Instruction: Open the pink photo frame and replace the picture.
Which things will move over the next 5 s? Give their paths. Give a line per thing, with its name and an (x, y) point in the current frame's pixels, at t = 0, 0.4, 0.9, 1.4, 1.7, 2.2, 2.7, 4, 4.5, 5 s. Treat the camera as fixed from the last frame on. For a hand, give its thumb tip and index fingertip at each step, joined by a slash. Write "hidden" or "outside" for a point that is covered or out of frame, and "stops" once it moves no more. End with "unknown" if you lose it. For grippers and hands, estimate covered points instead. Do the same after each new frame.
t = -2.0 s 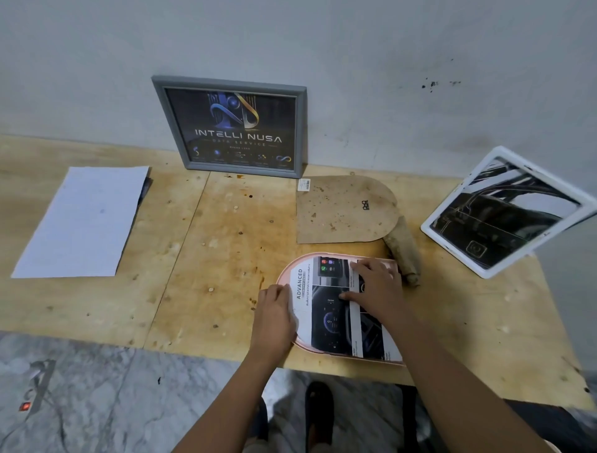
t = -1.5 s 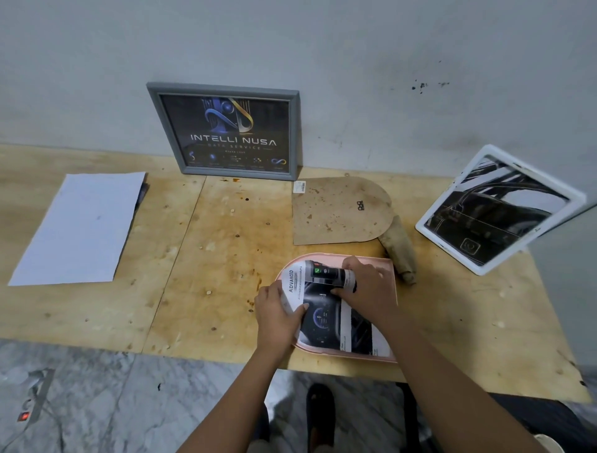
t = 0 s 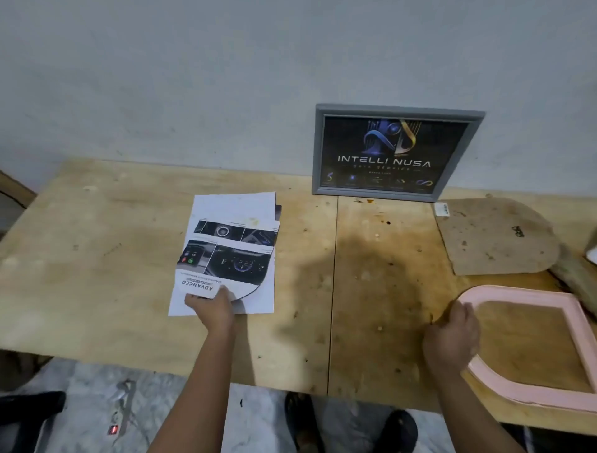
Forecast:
pink arched photo frame: (527, 346) (527, 346) (529, 345) (509, 343) (509, 343) (509, 343) (509, 343) (509, 343) (509, 343) (515, 346)
arched dashboard picture with ADVANCED text: (227, 259) (227, 261) (230, 259) (204, 252) (202, 247) (207, 251) (226, 257) stops
arched pickup truck picture: (278, 211) (278, 211) (278, 211) (278, 211) (258, 242) (269, 236) (337, 242) (536, 354) (529, 346) (529, 348)
white paper sheet: (231, 213) (231, 213) (236, 210) (217, 209) (217, 207) (222, 206) (234, 206) stops
left hand: (223, 289)/(198, 291) (278, 284)/(251, 264) (253, 284)/(254, 269) (216, 267)/(216, 259) (217, 266)/(220, 260) (222, 267)/(232, 262) (261, 281)/(245, 266) (494, 343)/(488, 331) (485, 340)/(460, 313) (460, 320)/(456, 308)
right hand: (440, 328)/(454, 307) (434, 331)/(454, 305) (436, 331)/(457, 305) (314, 272)/(310, 264) (264, 256)/(271, 251) (292, 236)/(293, 233) (380, 235)/(370, 230) (572, 345)/(571, 327) (565, 335)/(575, 319) (539, 267)/(529, 264)

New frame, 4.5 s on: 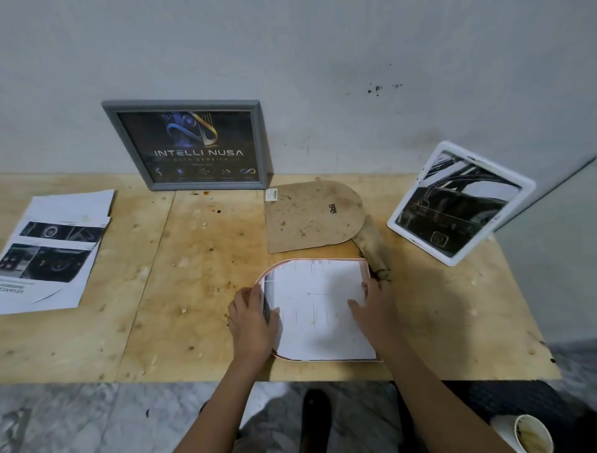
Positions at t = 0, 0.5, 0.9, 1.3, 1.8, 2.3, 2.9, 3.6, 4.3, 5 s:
pink arched photo frame: (319, 309) (317, 311) (317, 312) (317, 311) (311, 321) (309, 310) stops
brown arched backing board: (312, 216) (315, 214) (315, 211) (334, 174) (338, 286) (318, 311) (314, 310) (317, 310) (316, 311) (323, 313)
left hand: (274, 308)/(258, 287) (253, 293)/(257, 283) (252, 295)/(256, 283) (249, 297)/(253, 288) (245, 298)/(251, 291) (246, 296)/(253, 290) (301, 301)/(283, 269) (298, 303)/(270, 269) (294, 304)/(271, 270) (293, 304)/(269, 271)
right hand: (350, 295)/(364, 281) (332, 237)/(330, 236) (334, 229)/(333, 227) (372, 193)/(367, 193) (319, 218)/(315, 230) (310, 265)/(303, 250) (337, 286)/(352, 264) (336, 293)/(367, 268) (325, 305)/(355, 282) (355, 272)/(369, 252)

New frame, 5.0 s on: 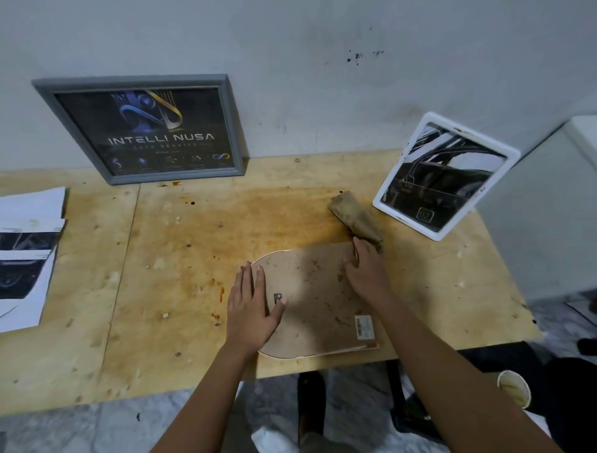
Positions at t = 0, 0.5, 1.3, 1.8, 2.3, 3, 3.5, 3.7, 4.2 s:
pink arched photo frame: (312, 302) (312, 302) (307, 290) stops
brown arched backing board: (314, 300) (312, 306) (307, 289) (308, 290) stops
left hand: (285, 297)/(256, 264) (283, 299)/(256, 265) (287, 292)/(244, 267) (280, 292)/(248, 269) (279, 293)/(249, 271) (280, 292)/(249, 271) (281, 293)/(249, 271) (282, 293)/(249, 270) (258, 283)/(245, 270)
right hand: (345, 256)/(357, 234) (342, 265)/(356, 246) (359, 298)/(371, 284) (314, 266)/(323, 238) (313, 269)/(322, 239) (319, 289)/(330, 255) (328, 299)/(339, 269) (326, 300)/(327, 269) (336, 334)/(358, 284)

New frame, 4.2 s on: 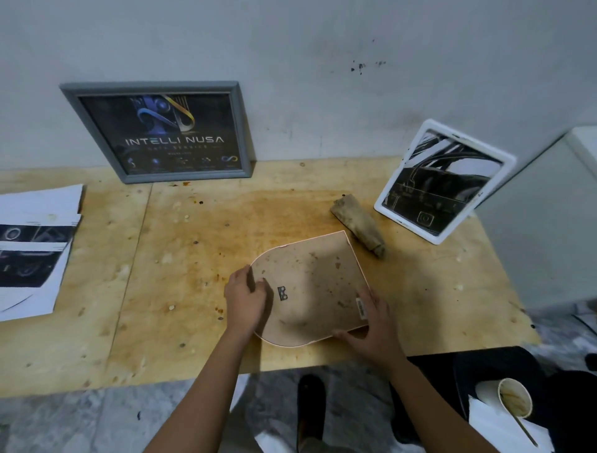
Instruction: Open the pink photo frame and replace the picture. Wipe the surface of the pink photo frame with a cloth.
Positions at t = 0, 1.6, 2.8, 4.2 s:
pink arched photo frame: (311, 290) (321, 294) (323, 295) (326, 293)
brown cloth: (359, 225) (359, 225) (354, 211) (277, 289)
left hand: (261, 279)/(248, 266) (257, 268)/(270, 260) (276, 312)/(271, 300) (273, 322)/(274, 327)
right hand: (335, 330)/(358, 283) (370, 282)/(365, 283) (355, 210)/(355, 204) (297, 290)/(268, 290)

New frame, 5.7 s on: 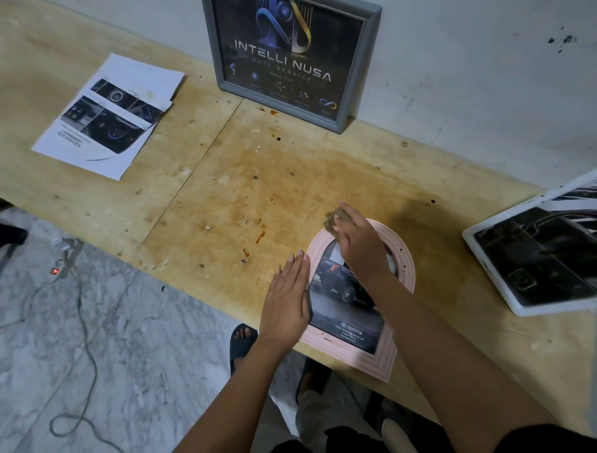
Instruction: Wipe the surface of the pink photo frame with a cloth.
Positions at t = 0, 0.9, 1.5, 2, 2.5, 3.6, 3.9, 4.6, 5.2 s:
brown cloth: (336, 222) (394, 264) (395, 291) (396, 298) (391, 325) (390, 353) (358, 340) (321, 335) (357, 332)
left hand: (306, 284)/(306, 254) (307, 284)/(306, 255) (307, 283)/(305, 256) (308, 287)/(305, 255) (304, 286)/(305, 256) (305, 296)/(321, 273) (306, 296)/(326, 267) (305, 296)/(323, 264) (306, 294)/(322, 264)
right hand: (340, 229)/(339, 223) (397, 240)/(400, 227) (403, 273)/(411, 253) (402, 294)/(415, 270) (388, 343)/(401, 317) (380, 374)/(400, 352) (342, 366)/(357, 335) (324, 359)/(318, 331) (344, 359)/(354, 330)

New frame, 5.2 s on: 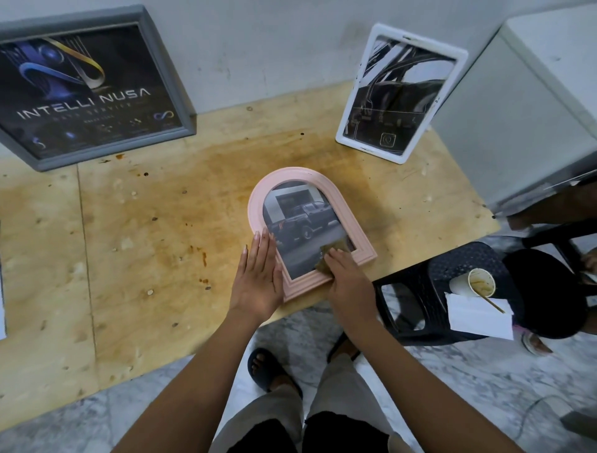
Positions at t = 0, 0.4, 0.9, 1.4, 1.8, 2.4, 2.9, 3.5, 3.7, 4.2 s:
brown cloth: (331, 257) (330, 283) (319, 184) (287, 177) (300, 185) (289, 230) (331, 211) (315, 251) (343, 206) (366, 186)
left hand: (277, 264)/(269, 234) (277, 263)/(270, 237) (265, 239)/(248, 220) (269, 239)/(251, 218) (269, 239)/(251, 219) (265, 243)/(248, 222) (265, 243)/(248, 221) (264, 243)/(247, 222) (267, 243)/(248, 222) (267, 239)/(248, 222)
right hand: (339, 281)/(328, 258) (335, 267)/(318, 253) (327, 186)/(319, 172) (304, 175)/(285, 161) (314, 188)/(299, 171) (311, 244)/(288, 238) (328, 194)/(311, 192) (332, 246)/(322, 260) (345, 186)/(331, 187) (366, 206)/(358, 191)

